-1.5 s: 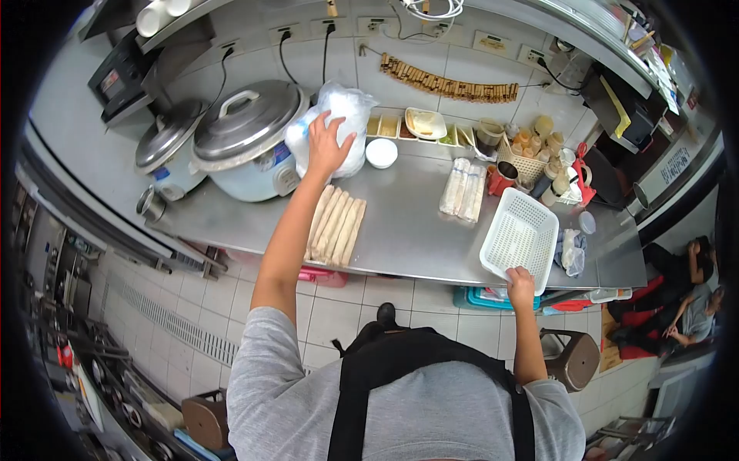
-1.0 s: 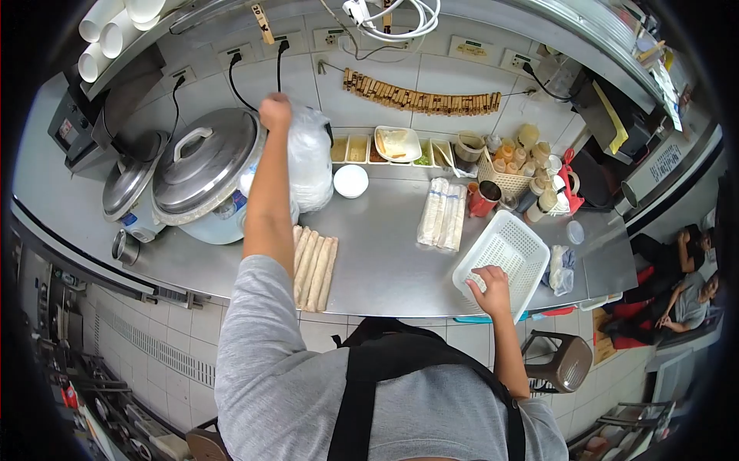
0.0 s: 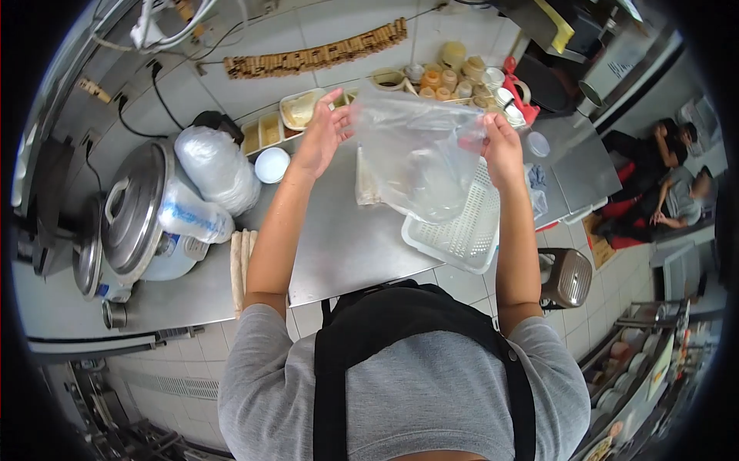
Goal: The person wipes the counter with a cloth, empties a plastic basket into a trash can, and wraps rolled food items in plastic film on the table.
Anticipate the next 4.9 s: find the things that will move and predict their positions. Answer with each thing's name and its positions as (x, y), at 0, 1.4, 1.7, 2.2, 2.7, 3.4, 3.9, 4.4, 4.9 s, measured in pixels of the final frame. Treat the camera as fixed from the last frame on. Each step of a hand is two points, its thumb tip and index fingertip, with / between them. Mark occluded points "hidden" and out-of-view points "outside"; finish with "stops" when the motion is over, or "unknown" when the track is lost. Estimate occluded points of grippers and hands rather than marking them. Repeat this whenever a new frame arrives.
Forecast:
clear plastic bag with blue print: (418, 152) (455, 174) (431, 190) (436, 191) (437, 173) (431, 193) (423, 190) (429, 176) (434, 206)
left hand: (328, 107)/(339, 97) (418, 186)/(414, 159) (433, 226)/(453, 221) (440, 241)/(447, 241) (347, 152)/(345, 146) (400, 218)/(390, 221) (398, 215)/(391, 209) (331, 167)/(332, 164) (391, 177)/(387, 184)
right hand: (486, 116)/(477, 117) (488, 219)/(491, 216) (465, 216)/(464, 212) (470, 135)/(470, 137) (511, 126)/(498, 122) (489, 165)/(483, 173) (479, 190)/(477, 208) (520, 169)/(510, 186) (491, 200)/(492, 211)

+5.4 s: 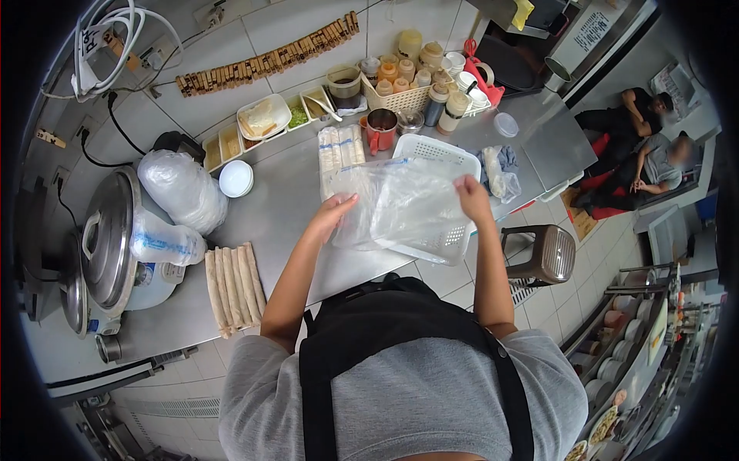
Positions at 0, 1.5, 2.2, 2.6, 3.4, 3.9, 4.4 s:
white perforated plastic basket: (427, 199) (427, 199) (427, 199) (427, 199) (427, 199) (429, 192) (434, 185)
clear plastic bag with blue print: (398, 205) (425, 189) (431, 195) (428, 199) (429, 200) (430, 191) (432, 187)
left hand: (357, 199)/(353, 198) (332, 197)/(334, 199) (419, 201)/(431, 141) (400, 218)/(423, 172) (411, 205)/(417, 184) (402, 236)/(400, 228) (351, 201)/(349, 182)
right hand: (453, 185)/(460, 190) (468, 177)/(469, 178) (438, 184)/(463, 142) (423, 211)/(442, 165) (433, 241)/(439, 238) (428, 255)/(433, 246) (467, 245)/(461, 229)

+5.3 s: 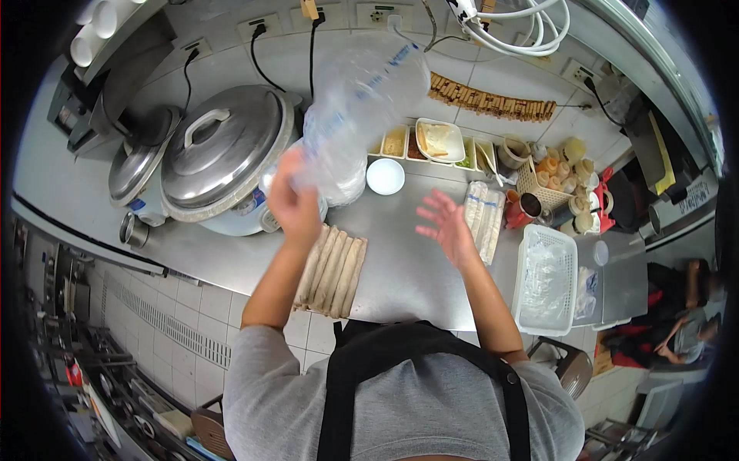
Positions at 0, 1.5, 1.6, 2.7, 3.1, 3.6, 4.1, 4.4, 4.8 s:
clear plastic bag with blue print: (356, 109) (448, 270) (448, 270) (468, 246) (474, 237) (442, 210) (430, 207) (450, 245) (457, 216)
left hand: (304, 176)/(305, 164) (421, 251)/(420, 243) (427, 254)/(424, 244) (392, 259)/(386, 255) (414, 233)/(394, 229) (393, 233)/(382, 222) (368, 239)/(356, 227) (388, 255)/(381, 238) (373, 254)/(365, 242)
right hand: (452, 207)/(434, 193) (483, 230)/(483, 243) (475, 228)/(474, 240) (517, 242)/(520, 244) (503, 238)/(505, 238) (558, 211)/(559, 203) (549, 210)/(549, 206) (484, 225)/(478, 213) (519, 208)/(516, 203)

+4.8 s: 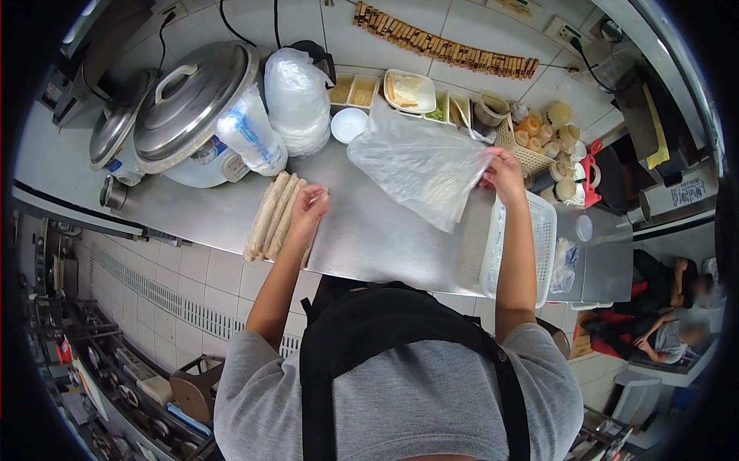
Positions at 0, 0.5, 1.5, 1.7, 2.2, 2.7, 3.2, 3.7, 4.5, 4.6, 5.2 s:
clear plastic bag with blue print: (419, 165) (449, 212) (379, 196) (376, 195) (393, 186) (397, 218) (401, 213) (400, 209) (408, 218) (407, 217) (404, 210)
left hand: (326, 199)/(319, 187) (398, 201)/(404, 164) (348, 229)/(353, 232) (345, 223)/(355, 228) (356, 212)/(356, 205) (362, 259)/(349, 239) (388, 164)/(386, 148) (379, 146)/(373, 138) (419, 124)/(408, 127) (397, 136)/(378, 130) (378, 167)/(376, 162)
right hand: (487, 159)/(484, 154) (474, 178)/(465, 175) (466, 118)/(462, 119) (414, 190)/(426, 191) (422, 221)/(428, 223) (428, 255)/(433, 258) (439, 162)/(437, 155) (454, 221)/(458, 223) (444, 273)/(451, 276) (431, 268)/(445, 264) (372, 285)/(368, 278)

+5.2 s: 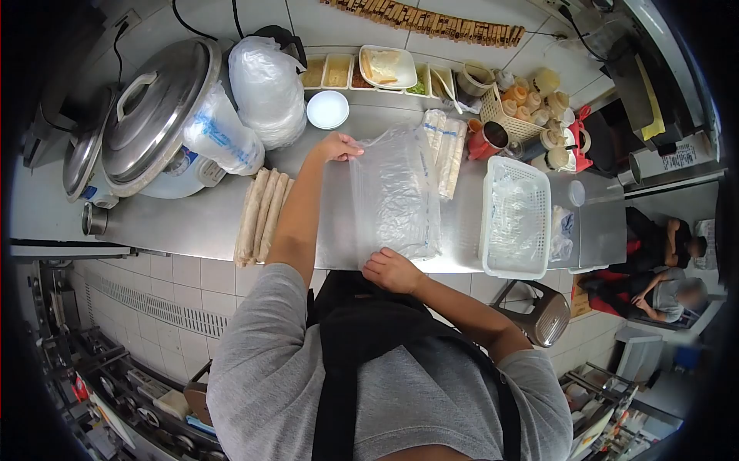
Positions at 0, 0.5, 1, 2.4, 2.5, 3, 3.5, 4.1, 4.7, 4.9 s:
clear plastic bag with blue print: (395, 194) (372, 193) (367, 198) (362, 201) (362, 201) (362, 201) (364, 201) (363, 193) (362, 189) (363, 184)
long pale food roll: hidden hidden (274, 217) (260, 217) (271, 221) (362, 254) (359, 252) (360, 237) (362, 227) (364, 221)
left hand: (362, 150)/(359, 146) (336, 150)/(337, 143) (353, 218)/(350, 201) (256, 246)/(242, 225) (261, 250)/(251, 227) (339, 266)/(340, 254) (335, 272)/(335, 255) (334, 238)/(335, 232) (334, 237)/(332, 228) (335, 225)/(330, 220)
right hand: (371, 277)/(367, 271) (417, 248)/(427, 237) (397, 238)/(404, 217) (264, 200)/(259, 201) (283, 204)/(277, 205) (386, 259)/(380, 249) (388, 262)/(382, 253) (386, 247)/(382, 236) (390, 229)/(389, 225) (390, 220)/(387, 215)

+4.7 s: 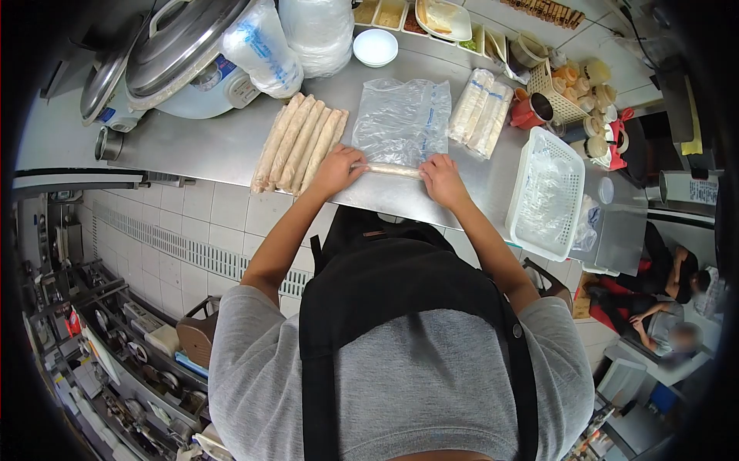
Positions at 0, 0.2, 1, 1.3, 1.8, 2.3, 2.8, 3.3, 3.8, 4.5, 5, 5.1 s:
clear plastic bag with blue print: (401, 129) (402, 125) (399, 116) (399, 116) (399, 116) (401, 120) (404, 113) (401, 116) (402, 111) (399, 105) stops
long pale food roll: (393, 169) (395, 165) (390, 164) (390, 164) (390, 164) (394, 165) (400, 135) (383, 122) (376, 122) stops
long pale food roll: (298, 142) (298, 142) (283, 145) (278, 142) (372, 139) (394, 149) (399, 139) (380, 127) stops
long pale food roll: (284, 139) (284, 139) (284, 139) (284, 139) (284, 139) (284, 139) (284, 139) (284, 139) (284, 143) (284, 147) (312, 132) (347, 117)
left hand: (365, 171)/(364, 162) (367, 159)/(363, 154) (281, 161)/(261, 150) (282, 160)/(259, 147) (357, 153)/(357, 138) (378, 166)/(377, 145) (376, 129)/(372, 120) (384, 111)/(374, 98) (362, 65)/(355, 63) (296, 165)/(273, 149) (306, 150)/(299, 131) (331, 135)/(328, 117)
right hand: (424, 174)/(424, 170) (425, 165)/(423, 160) (292, 120)/(273, 120) (295, 116)/(283, 118) (412, 144)/(400, 133) (420, 172)/(417, 153) (423, 131)/(426, 126) (401, 143)/(405, 127) (443, 77)/(453, 76) (305, 123)/(277, 119) (344, 118)/(332, 114) (381, 114)/(371, 105)

